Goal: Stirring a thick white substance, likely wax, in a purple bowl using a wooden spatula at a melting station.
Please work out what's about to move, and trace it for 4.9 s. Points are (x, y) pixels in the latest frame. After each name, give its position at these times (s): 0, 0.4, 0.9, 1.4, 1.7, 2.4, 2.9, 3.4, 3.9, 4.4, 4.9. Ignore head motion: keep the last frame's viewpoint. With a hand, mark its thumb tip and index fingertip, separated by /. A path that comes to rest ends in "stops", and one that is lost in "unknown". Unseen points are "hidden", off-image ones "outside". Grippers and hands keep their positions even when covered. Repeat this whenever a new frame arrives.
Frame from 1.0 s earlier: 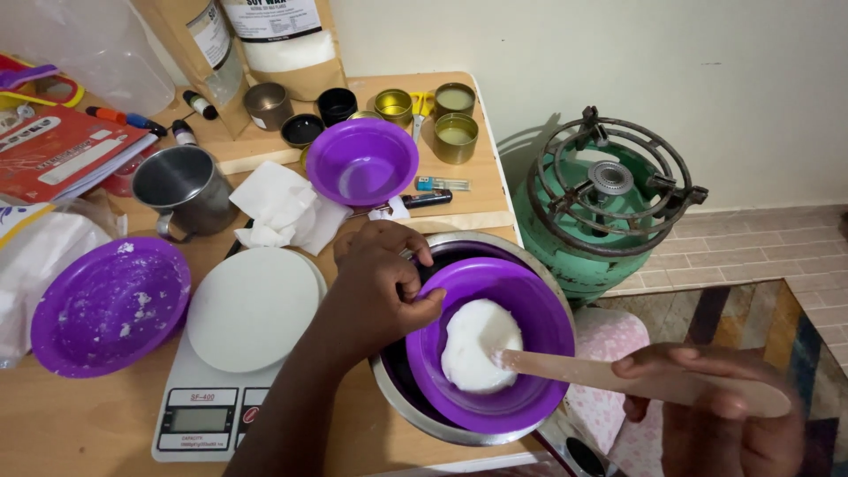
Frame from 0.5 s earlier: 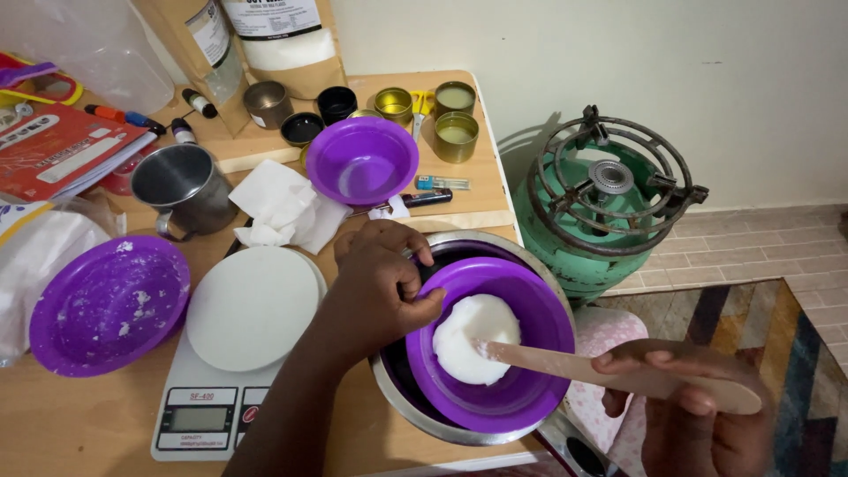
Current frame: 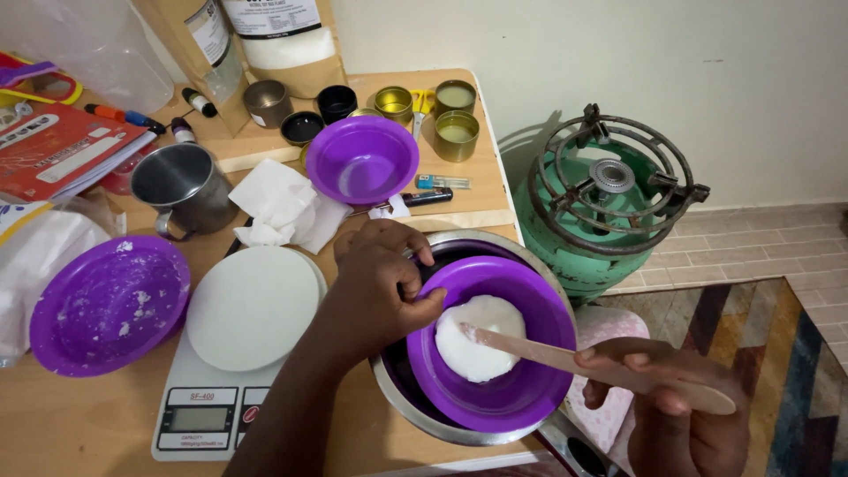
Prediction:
wooden spatula: (599, 367) (609, 362) (646, 381) (638, 375) (631, 377) (625, 381) (601, 373) (590, 366) (626, 389) (635, 399) (657, 396)
purple bowl with white wax lump: (492, 343) (491, 342) (491, 342) (487, 337) (483, 338) (468, 339) (464, 336) (467, 324) (479, 318) (487, 314) (490, 320)
left hand: (445, 301)/(398, 314) (443, 300)/(396, 311) (444, 296)/(396, 311) (445, 290)/(409, 301) (445, 286)/(409, 297) (438, 270)/(419, 270) (418, 231)/(431, 228) (433, 263)/(424, 250) (432, 269)/(415, 272) (432, 278)/(405, 285) (438, 268)/(406, 291)
right hand: (670, 392)/(635, 363) (680, 391)/(638, 362) (717, 401)/(671, 371) (712, 400)/(672, 370) (709, 404)/(671, 370) (702, 408)/(663, 369) (671, 395)/(642, 361) (652, 388)/(627, 356) (717, 428)/(678, 377) (712, 445)/(690, 395) (746, 442)/(710, 338)

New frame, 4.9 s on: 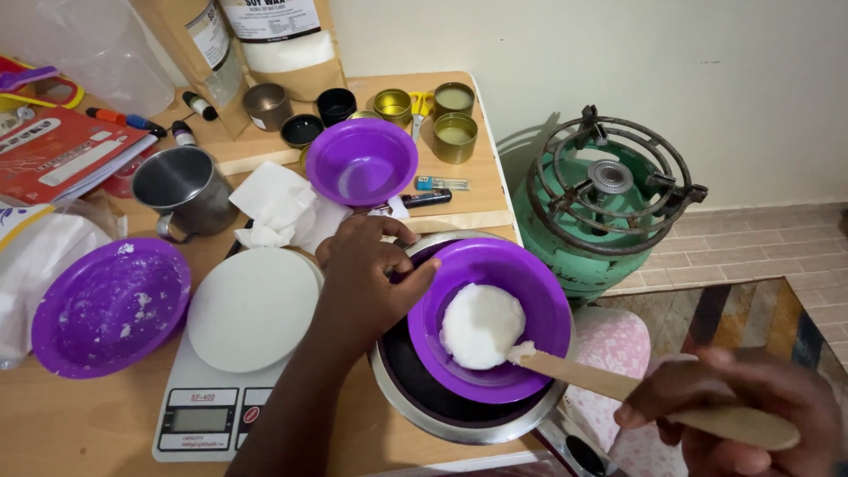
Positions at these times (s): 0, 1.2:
wooden spatula: (652, 394) (669, 362)
right hand: (740, 439)/(705, 336) (776, 408)/(720, 343)

